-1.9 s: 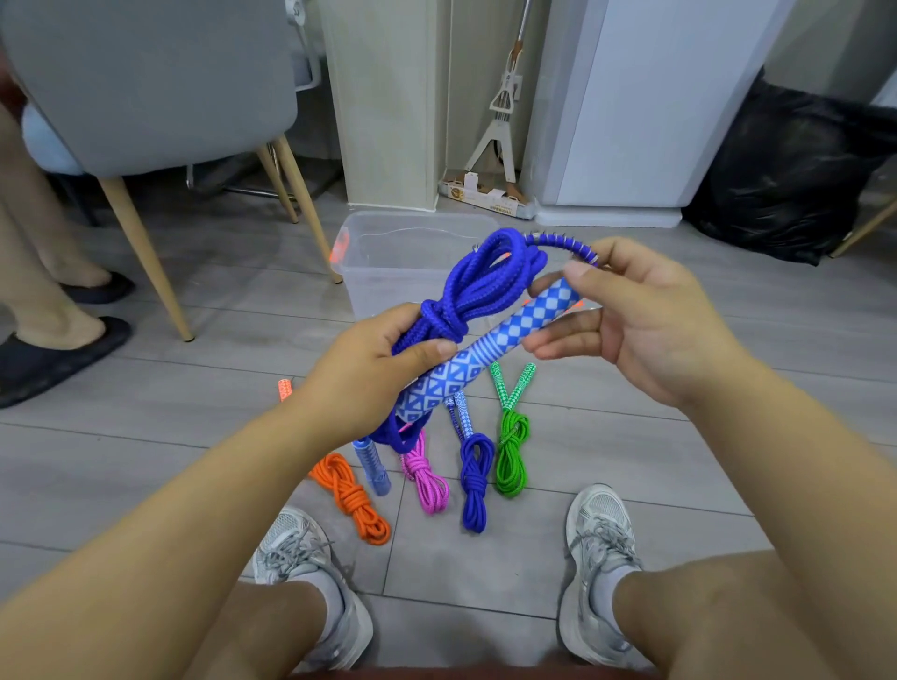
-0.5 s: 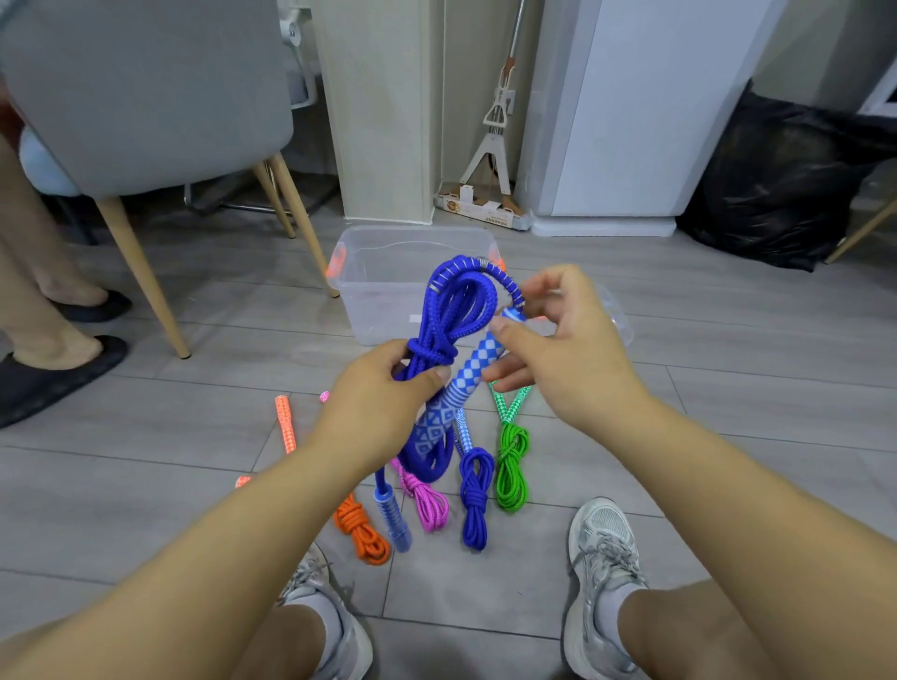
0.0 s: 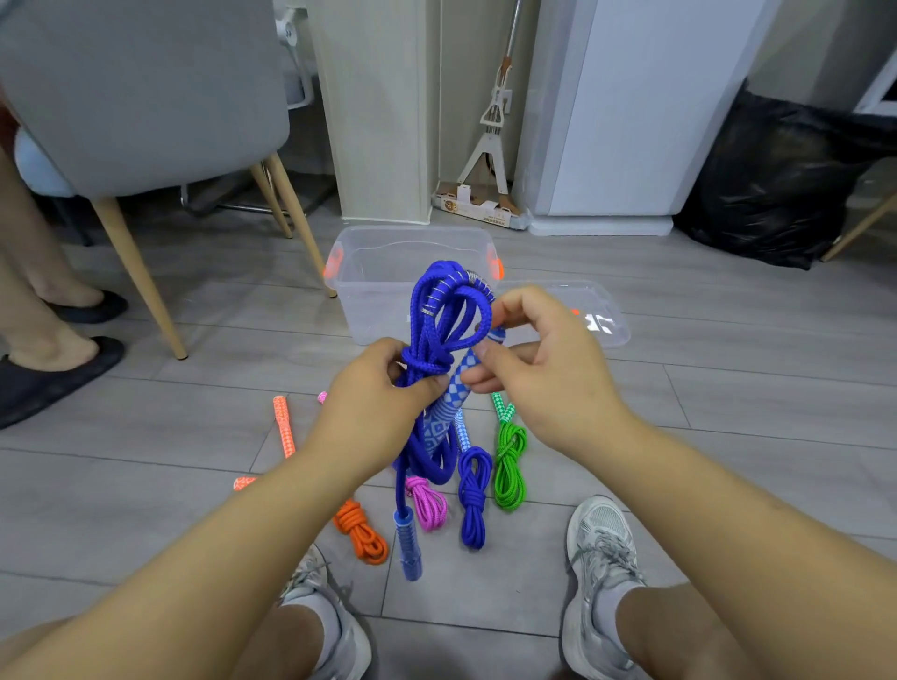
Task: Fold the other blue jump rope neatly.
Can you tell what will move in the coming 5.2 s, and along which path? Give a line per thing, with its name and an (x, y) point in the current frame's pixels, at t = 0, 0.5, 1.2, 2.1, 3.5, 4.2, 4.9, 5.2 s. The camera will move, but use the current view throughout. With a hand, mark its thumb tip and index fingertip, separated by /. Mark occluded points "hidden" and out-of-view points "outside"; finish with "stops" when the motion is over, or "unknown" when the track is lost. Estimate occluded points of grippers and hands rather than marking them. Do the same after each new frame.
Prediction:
blue jump rope with patterned handles: (433, 367) (439, 377) (451, 388) (457, 398) (455, 405) (452, 412) (437, 397) (437, 391)
left hand: (448, 372)/(435, 362) (453, 386)/(436, 315) (450, 403)/(449, 308) (447, 421)/(455, 306) (450, 435)/(485, 333) (437, 368)/(441, 311) (449, 383)/(453, 355) (446, 369)/(447, 324)
right hand: (478, 341)/(476, 324) (467, 327)/(460, 314) (463, 327)/(461, 319) (459, 342)/(483, 356) (456, 359)/(476, 344) (459, 352)/(486, 359) (503, 332)/(469, 327) (453, 365)/(438, 379)

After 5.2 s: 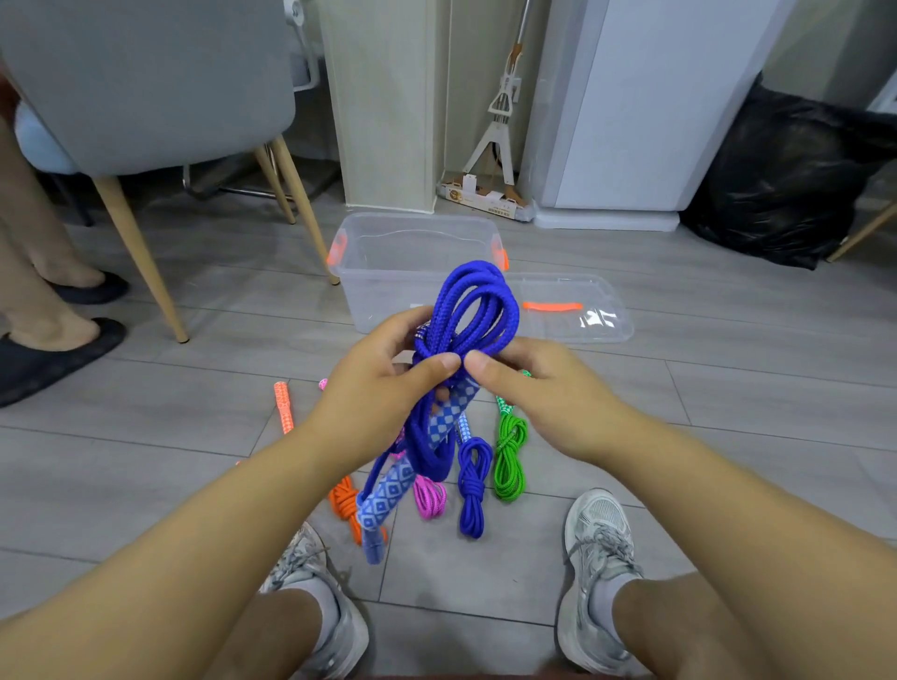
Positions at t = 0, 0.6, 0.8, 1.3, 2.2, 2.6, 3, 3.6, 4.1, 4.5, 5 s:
blue jump rope with patterned handles: (446, 379) (449, 376) (466, 372) (490, 356) (498, 380) (496, 374) (474, 390) (488, 371) (474, 332) (471, 312) (473, 324)
left hand: (454, 357)/(457, 311) (477, 400)/(476, 328) (431, 369)/(446, 321) (425, 444)/(425, 413) (372, 424)/(408, 391) (411, 436)/(414, 389) (421, 385)/(441, 388) (438, 405)/(450, 403) (433, 379)/(436, 370) (441, 369)/(448, 359) (467, 347)/(484, 370)
right hand: (463, 353)/(447, 366) (478, 318)/(475, 320) (506, 295)/(498, 311) (545, 294)/(532, 315) (557, 363)/(557, 352) (553, 356)/(552, 341) (528, 358)/(526, 341) (545, 338)/(540, 323) (520, 341)/(524, 294) (480, 360)/(466, 310) (477, 342)/(484, 322)

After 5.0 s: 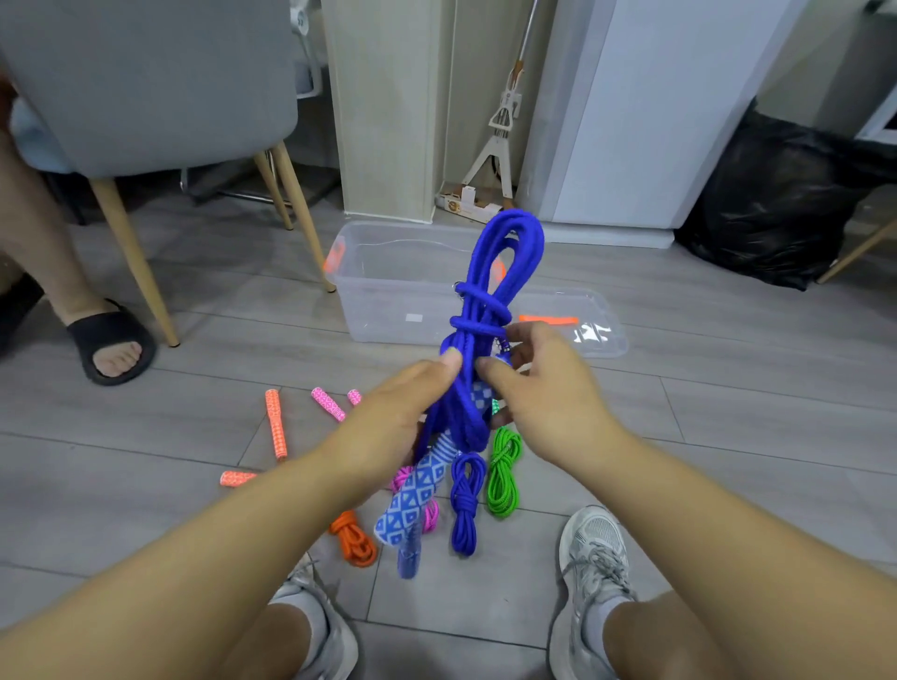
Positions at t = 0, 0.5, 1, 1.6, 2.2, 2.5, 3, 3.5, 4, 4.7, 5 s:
blue jump rope with patterned handles: (474, 339) (467, 343) (469, 350) (469, 352) (466, 357) (468, 364) (483, 364) (471, 355) (475, 348) (487, 388) (492, 401)
left hand: (468, 363)/(484, 387) (441, 376)/(440, 392) (434, 369)/(431, 386) (439, 379)/(450, 378) (436, 376)/(440, 395) (440, 379)/(437, 405) (461, 455)/(446, 427) (438, 406)/(418, 397) (422, 400)/(431, 389) (416, 433)/(418, 408) (397, 434)/(389, 425)
right hand: (477, 358)/(484, 338) (517, 330)/(507, 340) (558, 304)/(539, 319) (553, 302)/(535, 296) (542, 338)/(530, 278) (524, 332)/(520, 315) (549, 313)/(536, 306) (544, 323)/(526, 301) (540, 325)/(533, 311) (553, 349)/(530, 298) (566, 371)/(550, 363)

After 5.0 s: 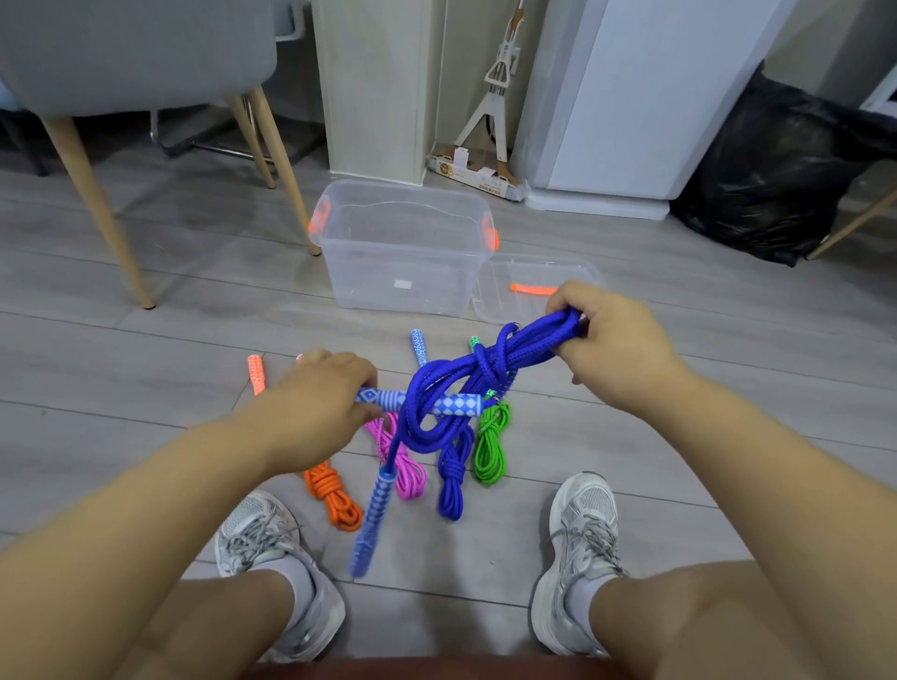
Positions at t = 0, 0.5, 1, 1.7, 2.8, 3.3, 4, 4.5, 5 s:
blue jump rope with patterned handles: (485, 369) (464, 384) (465, 403) (485, 426) (492, 414) (514, 409) (520, 400) (598, 408) (575, 292)
left hand: (385, 402)/(376, 393) (378, 408)/(378, 387) (390, 415)/(378, 402) (418, 437)/(401, 423) (399, 407)/(399, 412) (408, 415)/(402, 411) (427, 431)/(440, 412) (456, 438)/(447, 417) (510, 419)/(499, 402)
right hand: (563, 339)/(547, 330) (552, 392)/(529, 380) (528, 407)/(533, 379) (572, 406)/(553, 401) (563, 414)/(601, 410) (591, 409)/(609, 400) (600, 350)/(623, 373) (599, 306)/(621, 346) (609, 214)/(632, 172)

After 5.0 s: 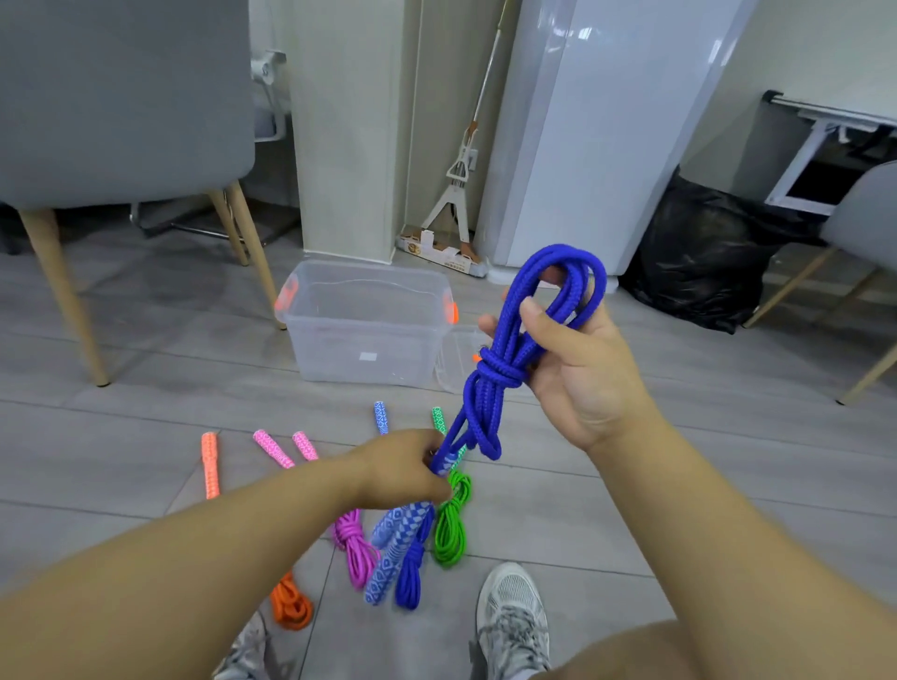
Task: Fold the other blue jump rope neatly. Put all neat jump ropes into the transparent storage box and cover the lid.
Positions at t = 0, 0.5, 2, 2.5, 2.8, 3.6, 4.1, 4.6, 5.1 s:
blue jump rope with patterned handles: (498, 372) (516, 414) (510, 426) (503, 428) (487, 415) (473, 425) (486, 368) (421, 350) (401, 316)
left hand: (451, 493)/(441, 477) (374, 522)/(384, 497) (369, 472)/(367, 446) (382, 389)/(394, 397) (426, 422)/(403, 340) (446, 441)/(462, 428) (381, 425)/(383, 418) (335, 367)/(337, 357) (337, 329)/(335, 326)
right hand: (512, 308)/(526, 276) (513, 327)/(521, 318) (472, 404)/(491, 366) (466, 398)/(503, 365) (462, 389)/(496, 338) (427, 394)/(459, 340) (461, 386)/(464, 312) (416, 359)/(408, 313) (388, 324)/(388, 281)

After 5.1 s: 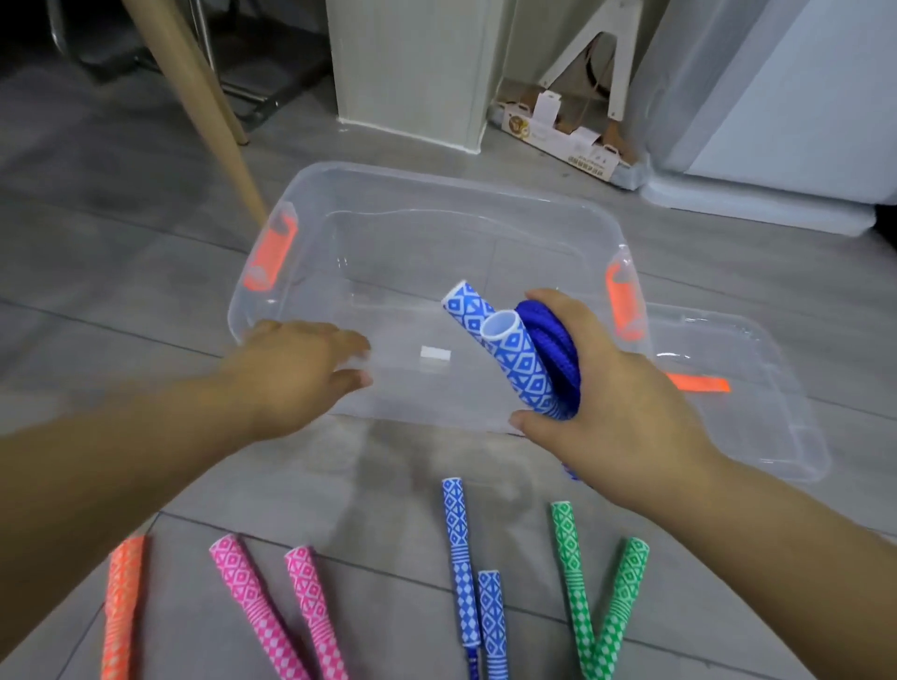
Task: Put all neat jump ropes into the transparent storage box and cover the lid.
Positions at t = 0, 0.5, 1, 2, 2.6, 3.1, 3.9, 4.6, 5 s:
blue jump rope with patterned handles: (540, 367) (504, 383) (362, 351) (346, 433) stops
transparent storage box with orange latches: (437, 294) (396, 396) (416, 390) (463, 353) (414, 395) stops
green jump rope: (596, 610) (596, 610) (596, 610) (596, 610) (596, 610) outside (633, 664) (620, 605) (567, 622)
left hand: (373, 363)/(371, 340) (351, 518)/(362, 517) (209, 424)/(162, 367) (224, 355)/(205, 324) (272, 599)/(261, 546) outside (566, 623)/(596, 573) outside/(628, 677) (607, 606)/(556, 586)
right hand: (511, 411)/(526, 286) (456, 444)/(457, 288) (273, 391)/(285, 245) (323, 414)/(348, 403) (429, 606)/(428, 549) outside outside outside/(700, 652) outside/(647, 663)

